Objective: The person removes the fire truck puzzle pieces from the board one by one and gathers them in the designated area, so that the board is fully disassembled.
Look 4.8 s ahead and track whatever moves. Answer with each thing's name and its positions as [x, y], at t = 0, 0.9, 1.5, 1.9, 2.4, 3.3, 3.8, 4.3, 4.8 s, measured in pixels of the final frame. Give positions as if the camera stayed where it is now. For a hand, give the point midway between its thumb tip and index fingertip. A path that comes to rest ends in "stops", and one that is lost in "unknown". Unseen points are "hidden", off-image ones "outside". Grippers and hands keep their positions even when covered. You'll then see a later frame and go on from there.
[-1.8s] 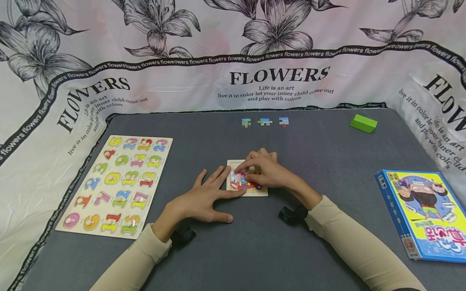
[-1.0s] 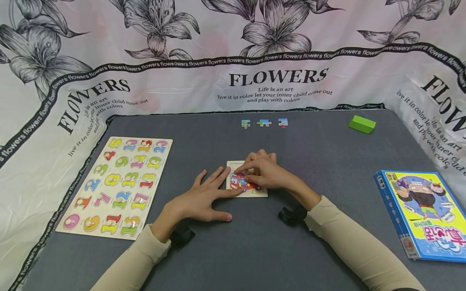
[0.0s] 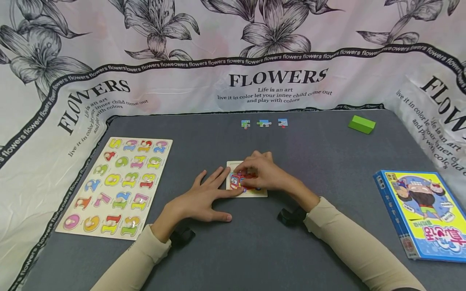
red and pale blue puzzle piece with truck window: [236, 179] [236, 179] [236, 179] [236, 179] [236, 179] [236, 179] [236, 178] [239, 173] [249, 158]
right hand: [241, 178] [240, 178] [240, 178] [240, 178] [240, 178] [240, 178] [240, 178] [243, 173] [252, 159]

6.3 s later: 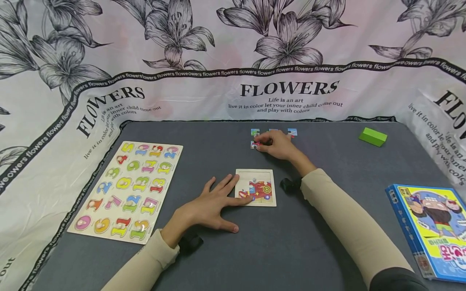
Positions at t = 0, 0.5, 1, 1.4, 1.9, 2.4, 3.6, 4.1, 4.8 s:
right hand: [259, 144] [260, 144] [261, 144] [261, 143] [264, 152] [260, 177] [259, 182] stops

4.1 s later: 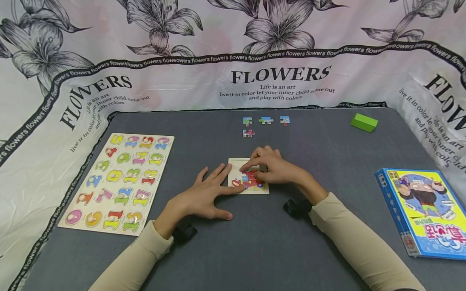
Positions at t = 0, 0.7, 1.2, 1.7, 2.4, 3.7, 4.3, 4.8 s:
red and blue puzzle piece with truck body: [248, 175] [248, 176] [248, 175] [248, 175] [248, 175] [263, 150] [266, 137] [266, 135]
right hand: [252, 172] [252, 172] [250, 172] [249, 175] [250, 174] [266, 147] [269, 135] [269, 134]

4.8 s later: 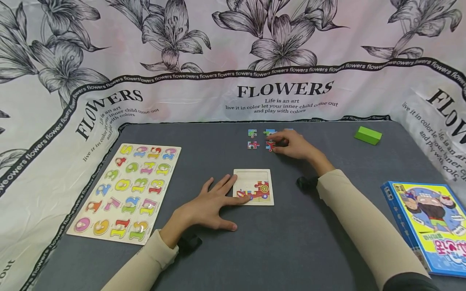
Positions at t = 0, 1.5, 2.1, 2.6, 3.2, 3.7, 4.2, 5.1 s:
red puzzle piece with yellow hose reel: [263, 187] [263, 187] [263, 187] [263, 187] [263, 186] [263, 185] [263, 184] [265, 175]
right hand: [274, 144] [277, 154] [267, 178] [265, 186] [265, 187] [265, 187] [265, 185] [268, 173]

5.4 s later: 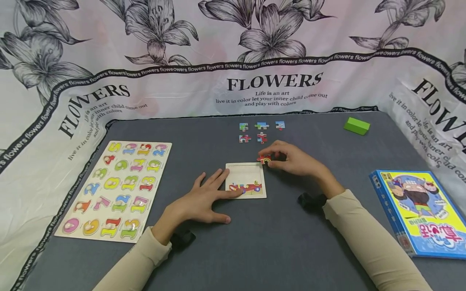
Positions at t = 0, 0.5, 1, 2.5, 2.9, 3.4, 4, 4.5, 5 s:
red puzzle piece with yellow hose reel: [264, 160] [275, 141] [278, 137] stops
right hand: [267, 160] [279, 141] [281, 136] [284, 137] [285, 135] [284, 138] [269, 153] [248, 178] [242, 184]

